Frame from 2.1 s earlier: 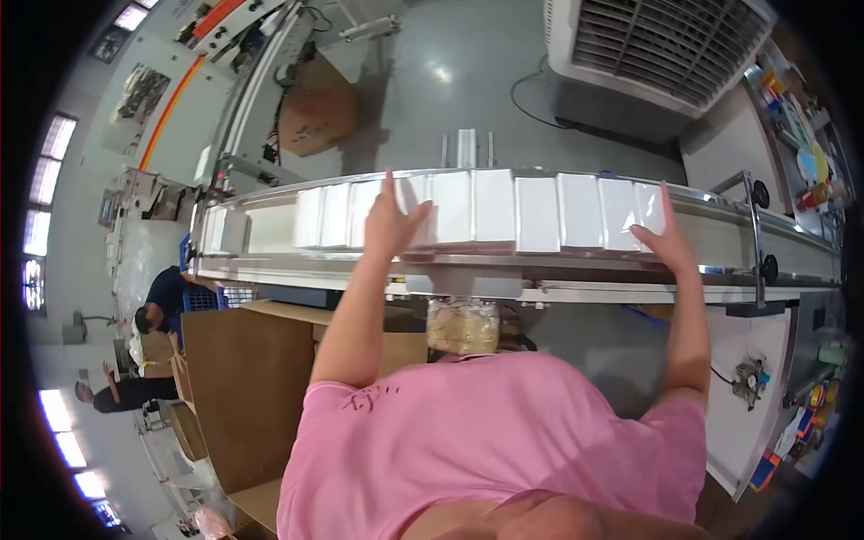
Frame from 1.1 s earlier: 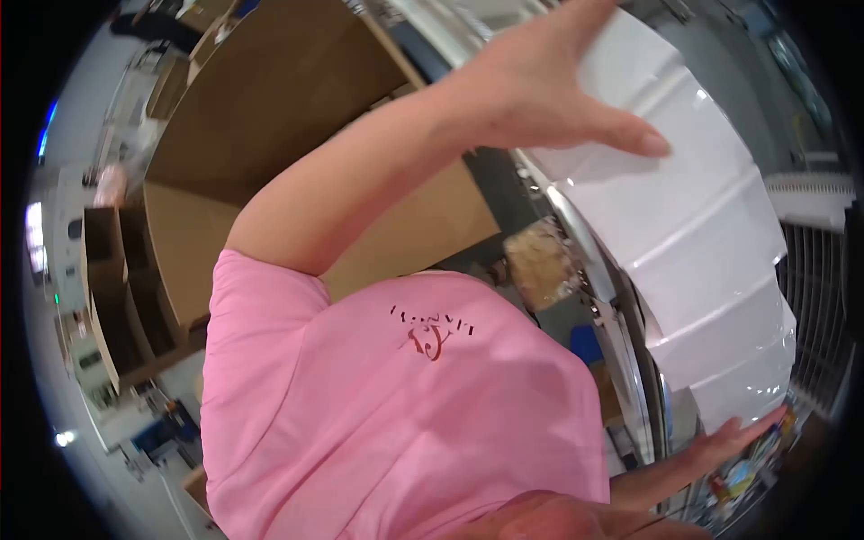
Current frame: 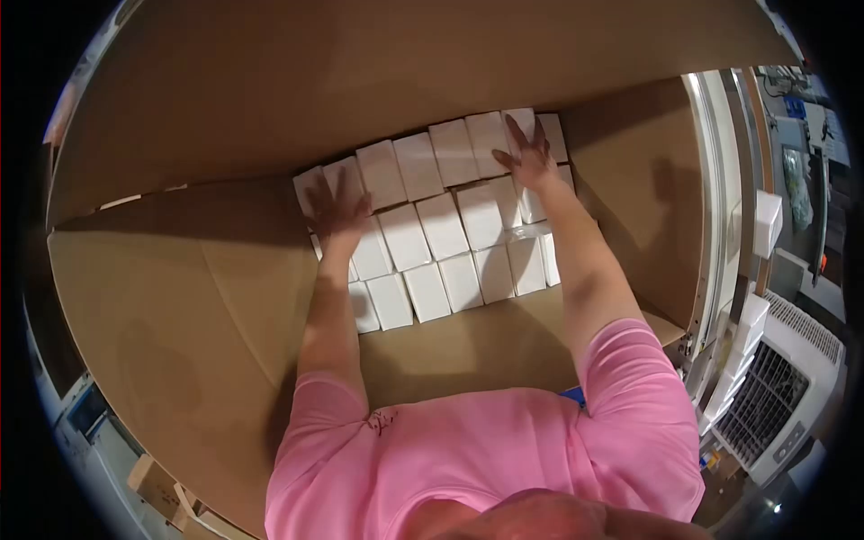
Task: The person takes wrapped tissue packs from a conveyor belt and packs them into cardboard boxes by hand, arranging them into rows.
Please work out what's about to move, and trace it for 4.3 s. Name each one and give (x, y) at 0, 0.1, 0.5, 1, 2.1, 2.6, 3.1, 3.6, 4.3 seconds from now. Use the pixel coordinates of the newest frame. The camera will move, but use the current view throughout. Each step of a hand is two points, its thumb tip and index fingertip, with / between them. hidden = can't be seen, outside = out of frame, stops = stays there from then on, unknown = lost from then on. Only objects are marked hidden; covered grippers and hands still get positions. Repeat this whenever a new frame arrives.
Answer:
small bunch of white wrapped tissue packs: hidden hidden hidden (734, 427) (710, 287) (551, 201) stops
white wrapped tissue pack: hidden hidden hidden hidden hidden hidden hidden (742, 320) (622, 164)
left hand: (367, 201)/(337, 170) (380, 213)/(356, 180) (407, 231)/(386, 190) (763, 333)/(780, 298) (696, 308)/(656, 221) (539, 225)/(498, 186) (517, 286)/(514, 265) (537, 394)/(520, 364) (524, 398)/(500, 367)
right hand: (497, 157)/(513, 117) (507, 157)/(517, 117) (551, 241)/(547, 206) (745, 394)/(754, 385) (723, 333)/(778, 268) (564, 222)/(571, 178) (745, 247)/(751, 226) (744, 323)/(762, 319) (624, 175)/(652, 124)

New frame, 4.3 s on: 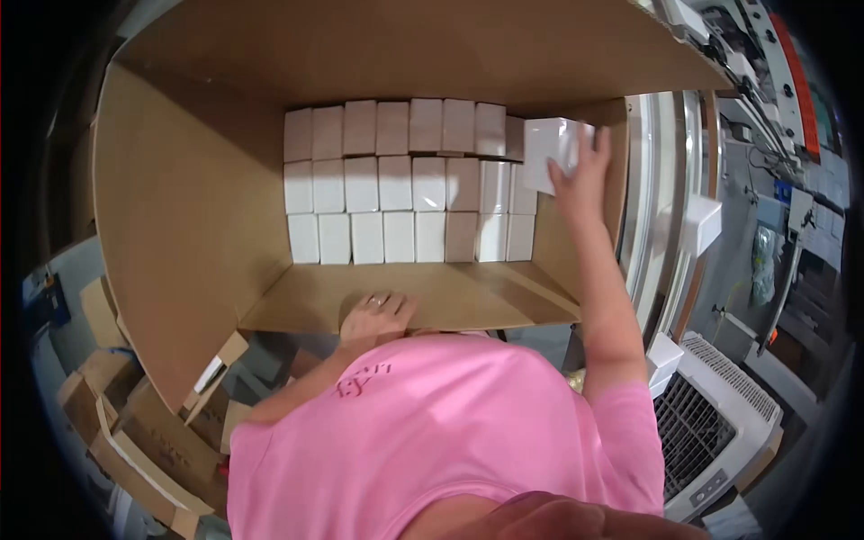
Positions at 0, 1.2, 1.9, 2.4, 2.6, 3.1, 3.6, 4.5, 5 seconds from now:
white wrapped tissue pack: (553, 153) (527, 148) stops
row of white wrapped tissue packs: hidden (627, 415) (627, 415) (627, 415) (627, 415) (619, 436) (622, 438) (625, 439) (622, 447)
left hand: (427, 330)/(411, 298) (621, 367)/(631, 350) (622, 431)/(657, 425) (612, 455)/(638, 459) (632, 451)/(653, 452) (660, 398)/(692, 366) (656, 401)/(683, 363) (656, 395)/(679, 365) (643, 415)/(675, 383)
right hand: (551, 159)/(583, 122) (623, 439)/(629, 427) (603, 471)/(606, 465) (599, 468)/(608, 465) (596, 469)/(610, 471) (599, 468)/(613, 472) (602, 470)/(615, 472) (600, 468)/(615, 473) (594, 472)/(611, 473)

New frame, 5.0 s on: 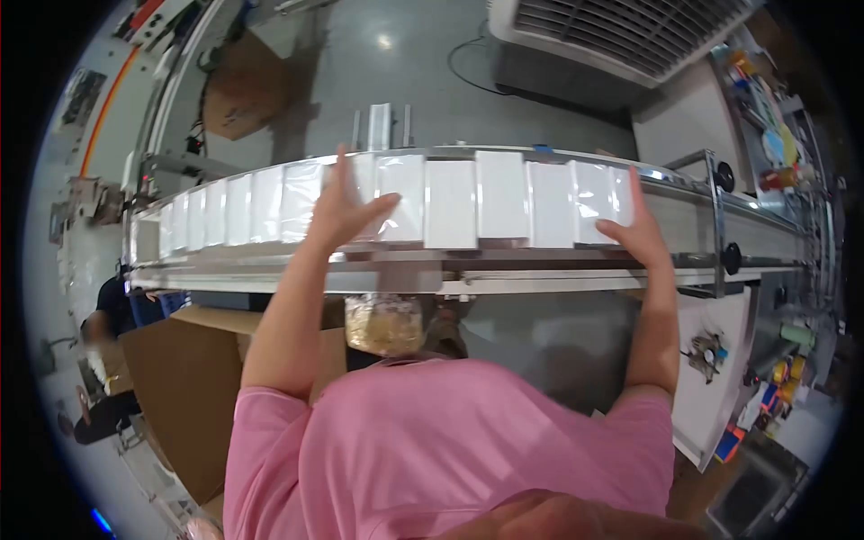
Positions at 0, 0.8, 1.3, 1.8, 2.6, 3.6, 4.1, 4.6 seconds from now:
row of white wrapped tissue packs: (502, 198) (419, 230) (224, 442) (306, 417) stops
row of white wrapped tissue packs: hidden hidden hidden hidden (375, 298) (517, 195) (527, 204) (168, 410)
left hand: (394, 200)/(338, 150) (257, 282)/(174, 215) (236, 483)/(217, 485) (318, 467)/(315, 455) (240, 401)/(226, 390) (399, 195)/(350, 143) (385, 210)/(317, 141) (162, 416)/(126, 393)
right hand: (600, 225)/(631, 167) (647, 243)/(705, 142) (220, 386)/(171, 331) (298, 364)/(294, 341) (250, 383)/(239, 362) (611, 217)/(651, 171) (654, 238)/(696, 184) (272, 341)/(282, 158)

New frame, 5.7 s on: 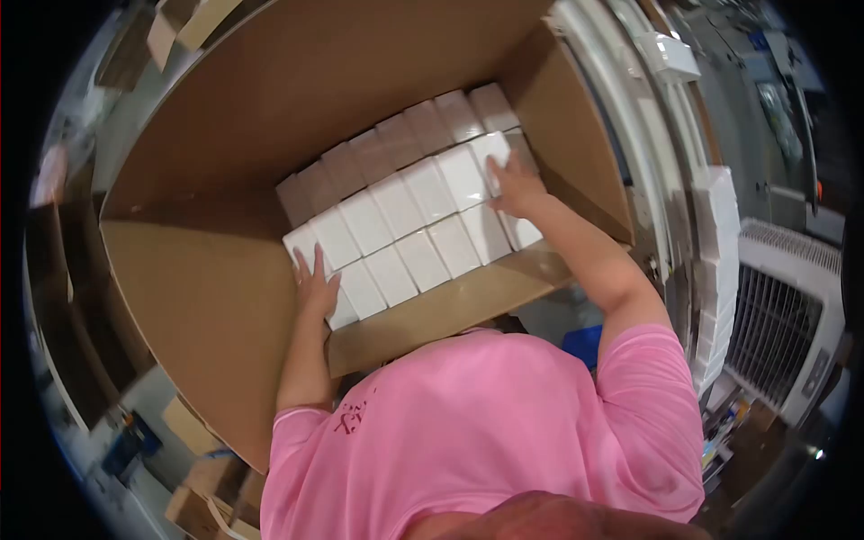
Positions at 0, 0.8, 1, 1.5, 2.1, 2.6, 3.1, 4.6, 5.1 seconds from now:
row of white wrapped tissue packs: hidden (705, 316) (705, 326) (701, 329) (762, 360) (547, 162) (363, 151) (368, 145) (368, 145)
white wrapped tissue pack: hidden hidden hidden hidden hidden hidden hidden (757, 240) (462, 145)
white wrapped tissue pack: hidden hidden hidden hidden hidden hidden hidden (735, 372) (548, 156)
left hand: (336, 277)/(316, 246) (736, 266)/(749, 240) (735, 286)/(755, 250) (725, 301)/(740, 256) (775, 356)/(802, 284) (357, 249)/(206, 168) (326, 207)/(301, 180) (742, 246)/(762, 222) (457, 193)/(419, 116)
right hand: (493, 206)/(495, 158) (702, 387)/(712, 387) (705, 390)/(720, 385) (709, 384)/(723, 382) (747, 432)/(763, 433) (710, 229)/(768, 169) (447, 137)/(450, 94) (734, 407)/(754, 404) (574, 212)/(580, 162)

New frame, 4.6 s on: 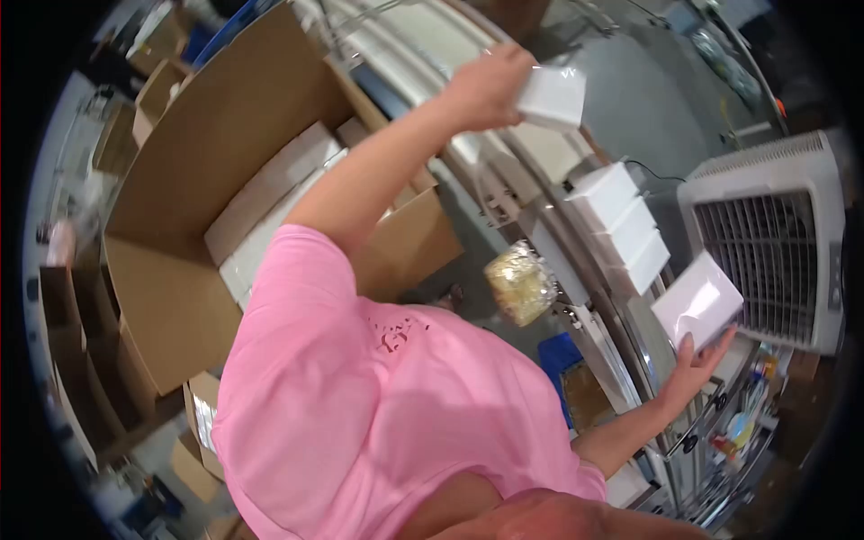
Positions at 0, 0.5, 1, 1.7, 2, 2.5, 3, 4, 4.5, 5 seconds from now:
white wrapped tissue pack: (549, 97) (248, 158) (341, 139) (375, 155) stops
white wrapped tissue pack: (698, 302) (389, 155) (397, 189) (401, 193) (401, 193) (401, 193) hidden hidden hidden hidden
white wrapped tissue pack: (644, 263) (644, 263) (644, 263) (644, 263) (685, 291) (320, 103) (347, 123) stops
row of white wrapped tissue packs: hidden hidden hidden hidden hidden hidden hidden (626, 227) (648, 274) (668, 292)
left hand: (521, 113)/(527, 73) (235, 181)/(228, 152) (311, 144)/(330, 121) (335, 165)/(343, 140) (293, 217)/(296, 192) (294, 293)/(306, 278) (286, 304)/(296, 289) (539, 122)/(543, 93) (616, 195)/(620, 144) (652, 227)/(644, 158)
right hand: (687, 337)/(728, 323) (363, 178)/(356, 139) (352, 193)/(357, 178) (634, 264)/(659, 266) (679, 297)/(715, 301) (317, 122)/(315, 88) (333, 176)/(342, 161) (628, 228)/(646, 213) (675, 346)/(699, 346) (683, 359)/(710, 352)

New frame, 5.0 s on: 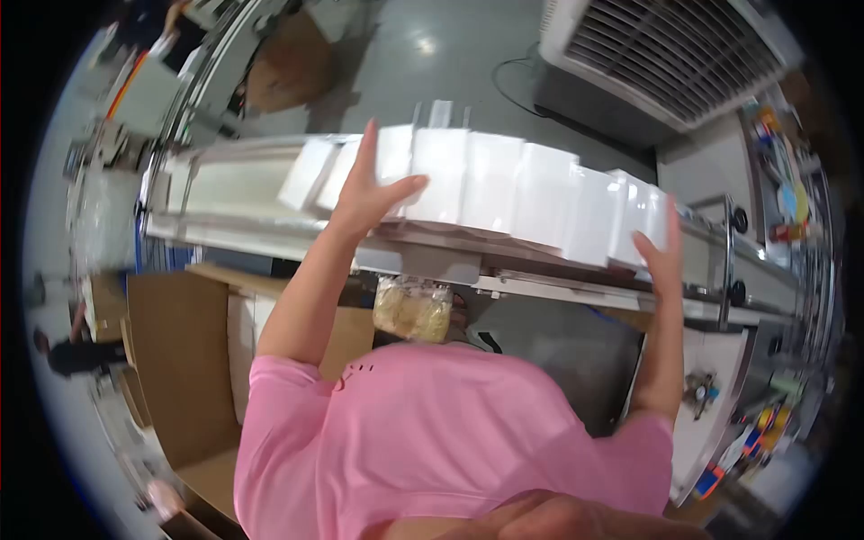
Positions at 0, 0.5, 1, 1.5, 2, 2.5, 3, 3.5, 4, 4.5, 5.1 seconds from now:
row of white wrapped tissue packs: (540, 196) (244, 282) (290, 411) (285, 401) stops
white wrapped tissue pack: hidden hidden (377, 238) (377, 238) (480, 173) (211, 350) (266, 331) (268, 316) hidden hidden hidden
white wrapped tissue pack: hidden hidden hidden hidden hidden hidden (186, 215) (186, 215) (310, 173) (228, 199) (232, 237)
left hand: (424, 181)/(372, 125) (176, 364)/(128, 339) (303, 465)/(278, 458) (293, 445)/(279, 435) (295, 436)/(274, 434) (299, 438)/(275, 433) (283, 426)/(262, 421) (254, 219)/(226, 197) (316, 174)/(300, 156) (178, 237)/(205, 195) (196, 276)/(199, 228)
right hand: (635, 236)/(667, 196) (424, 214)/(426, 113) (307, 353)/(276, 334) (255, 358)/(247, 337) (476, 182)/(490, 143) (245, 357)/(207, 344) (276, 338)/(264, 323) (533, 224)/(559, 193) (504, 207)/(546, 162) (509, 205)/(550, 164) (515, 200)/(553, 168)

